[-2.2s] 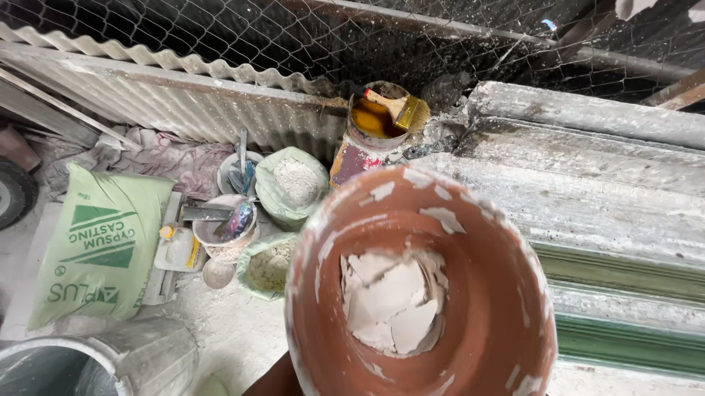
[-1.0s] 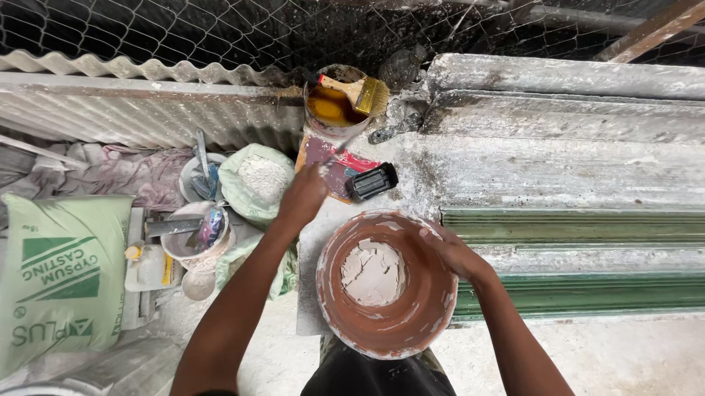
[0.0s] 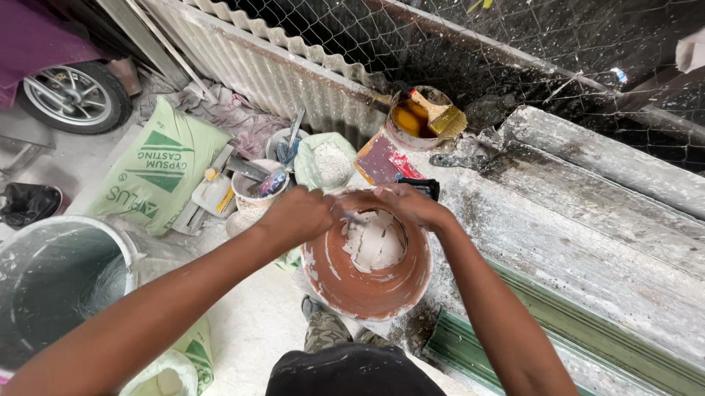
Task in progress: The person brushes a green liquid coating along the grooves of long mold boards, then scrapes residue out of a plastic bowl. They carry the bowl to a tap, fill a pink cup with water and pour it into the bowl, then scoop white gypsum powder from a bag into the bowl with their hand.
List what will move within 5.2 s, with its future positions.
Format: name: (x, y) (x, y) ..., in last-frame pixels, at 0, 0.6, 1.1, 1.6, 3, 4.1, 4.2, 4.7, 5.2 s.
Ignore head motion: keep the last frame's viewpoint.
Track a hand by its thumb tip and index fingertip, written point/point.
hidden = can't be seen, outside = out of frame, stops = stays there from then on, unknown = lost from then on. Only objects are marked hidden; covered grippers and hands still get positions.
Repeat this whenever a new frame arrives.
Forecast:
terracotta-colored plastic bowl: (366, 256) (375, 257) (365, 254) (357, 255) (358, 261) (345, 263) (346, 261) (354, 263) (357, 259)
purple-handled metal scraper: (349, 217) (329, 241) hidden hidden hidden hidden hidden hidden hidden
left hand: (321, 211)/(326, 206) (308, 235)/(308, 237) (373, 259)/(374, 256) (370, 245)/(368, 249) (391, 264)/(383, 268) (358, 262)/(356, 261) (356, 265)/(355, 262) (362, 254)/(361, 256) (372, 253)/(370, 252)
right hand: (374, 190)/(372, 191) (391, 198)/(386, 202) (401, 217)/(400, 212) (386, 218)/(388, 211) (387, 223)/(386, 213) (363, 222)/(360, 209) (362, 222)/(360, 209) (377, 220)/(376, 211) (379, 211)/(379, 208)

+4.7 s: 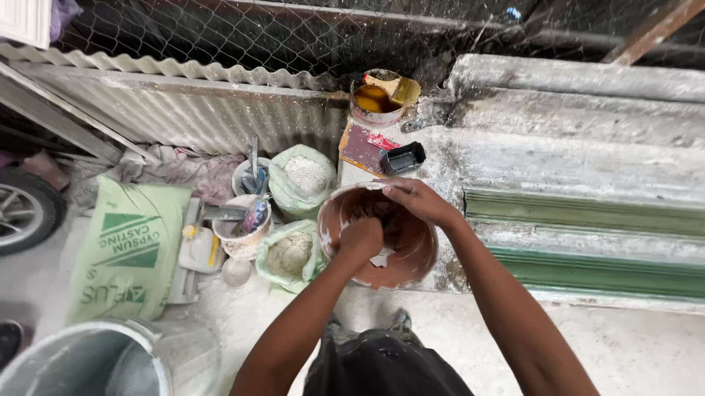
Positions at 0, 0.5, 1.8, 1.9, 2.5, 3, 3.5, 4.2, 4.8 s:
terracotta-colored plastic bowl: (378, 235) (379, 231) (373, 223) (376, 221) (377, 224) (377, 224) (387, 225) (423, 234) (359, 260)
purple-handled metal scraper: hidden hidden (362, 256) (370, 286) (349, 188) (325, 197) (338, 231) (350, 195) (373, 198)
left hand: (374, 231)/(373, 235) (382, 227)/(379, 228) (349, 274)/(359, 262) (360, 290)/(362, 278) (332, 201)/(331, 197) (307, 204)/(305, 199) (317, 236)/(310, 234) (354, 213)/(353, 205) (297, 268)/(318, 256)
right hand: (383, 188)/(376, 184) (382, 180)/(377, 181) (397, 178)/(393, 177) (402, 177)/(398, 177) (401, 183)/(397, 183) (406, 183)/(402, 184) (417, 178)/(406, 182) (469, 246)/(469, 227) (418, 231)/(418, 230)

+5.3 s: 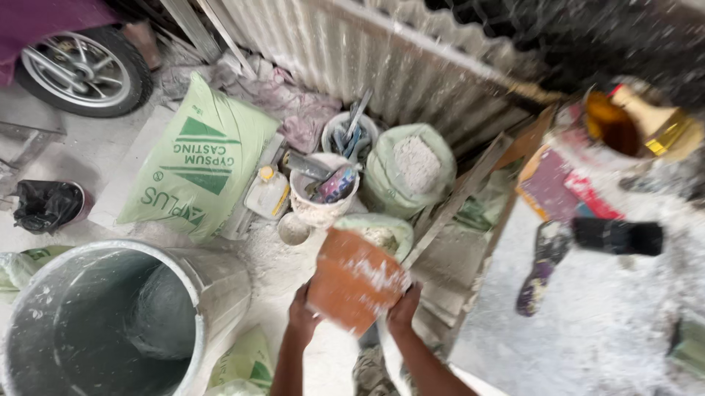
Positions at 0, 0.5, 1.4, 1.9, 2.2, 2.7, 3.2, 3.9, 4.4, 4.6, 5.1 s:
terracotta-colored plastic bowl: (355, 279) (374, 254) (390, 228) (427, 210) (504, 248) (678, 393) (630, 370) (628, 355) (610, 344) (616, 350) (589, 337)
purple-handled metal scraper: (543, 265) (543, 265) (543, 265) (543, 265) (543, 265) (543, 265) (543, 265) (543, 265) (543, 265) (551, 253) (558, 197)
left hand: (310, 282)/(319, 270) (330, 244)/(339, 246) (420, 286)/(398, 236) (345, 252)/(326, 199) (373, 241)/(401, 225) (505, 239)/(496, 234) (466, 289)/(459, 289) (395, 227)/(384, 238) (510, 285)/(521, 255) (532, 285)/(533, 263) (520, 208)/(518, 187)
right hand: (424, 267)/(402, 251) (411, 249)/(393, 235) (461, 223)/(431, 204) (538, 191)/(498, 161) (635, 266)/(633, 198) outside outside outside outside/(704, 381) outside (697, 349)/(666, 319)

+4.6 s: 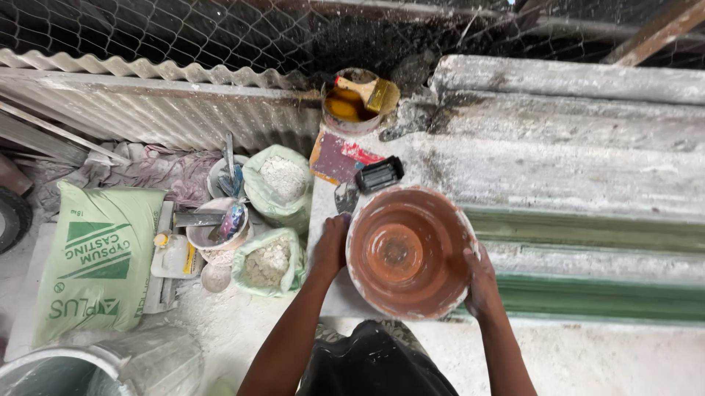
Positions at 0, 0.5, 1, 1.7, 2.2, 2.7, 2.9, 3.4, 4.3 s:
terracotta-colored plastic bowl: (411, 252) (397, 252) (382, 240) (381, 241) (370, 229) (339, 236) stops
purple-handled metal scraper: (346, 207) (337, 167) (347, 160) stops
wide wooden-handled paintbrush: (369, 91) (369, 91) (368, 100) (358, 86) (305, 103) hidden hidden hidden (330, 281)
left hand: (353, 235)/(348, 218) (328, 184)/(323, 170) (367, 95)/(359, 106) (358, 100)/(356, 88) (294, 110)/(288, 95) (353, 238)/(346, 227) (350, 244)/(344, 231) (329, 264)/(326, 255) (343, 271)/(341, 265)
right hand: (467, 251)/(465, 236) (450, 227)/(442, 216) (428, 209)/(421, 203) (424, 211)/(420, 207) (421, 243)/(412, 247) (383, 276)/(392, 229) (386, 283)/(397, 237) (377, 283)/(399, 241) (378, 281)/(397, 249)

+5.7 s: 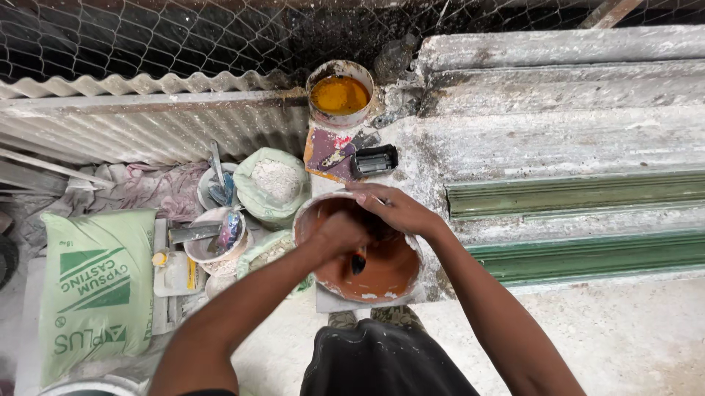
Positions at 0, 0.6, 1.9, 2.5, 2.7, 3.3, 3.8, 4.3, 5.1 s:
terracotta-colored plastic bowl: (359, 247) (346, 240) (343, 241) (406, 275) (434, 297) outside outside outside outside
wide wooden-handled paintbrush: (359, 261) (377, 248) (347, 245) (344, 94) (357, 94) hidden hidden hidden hidden
left hand: (361, 238)/(365, 237) (367, 251)/(368, 239) (358, 242)/(365, 242) (357, 95)/(359, 94) (368, 86)/(363, 77) (645, 349)/(640, 334) outside outside outside
right hand: (361, 203)/(350, 198) (342, 191)/(336, 183) (337, 192)/(335, 186) (459, 283)/(459, 283) (487, 322)/(465, 318) outside outside outside outside

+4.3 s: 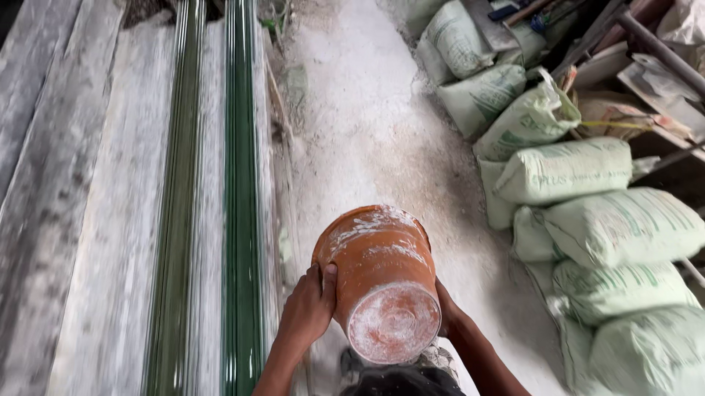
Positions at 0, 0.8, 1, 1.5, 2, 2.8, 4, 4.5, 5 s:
terracotta-colored plastic bowl: (378, 283) (369, 42) outside outside outside outside outside outside outside
left hand: (329, 264)/(320, 271) (320, 34)/(326, 45) outside outside outside outside outside outside outside
right hand: (425, 268)/(398, 279) (402, 34)/(395, 34) (395, 9)/(389, 18) outside outside outside outside outside outside

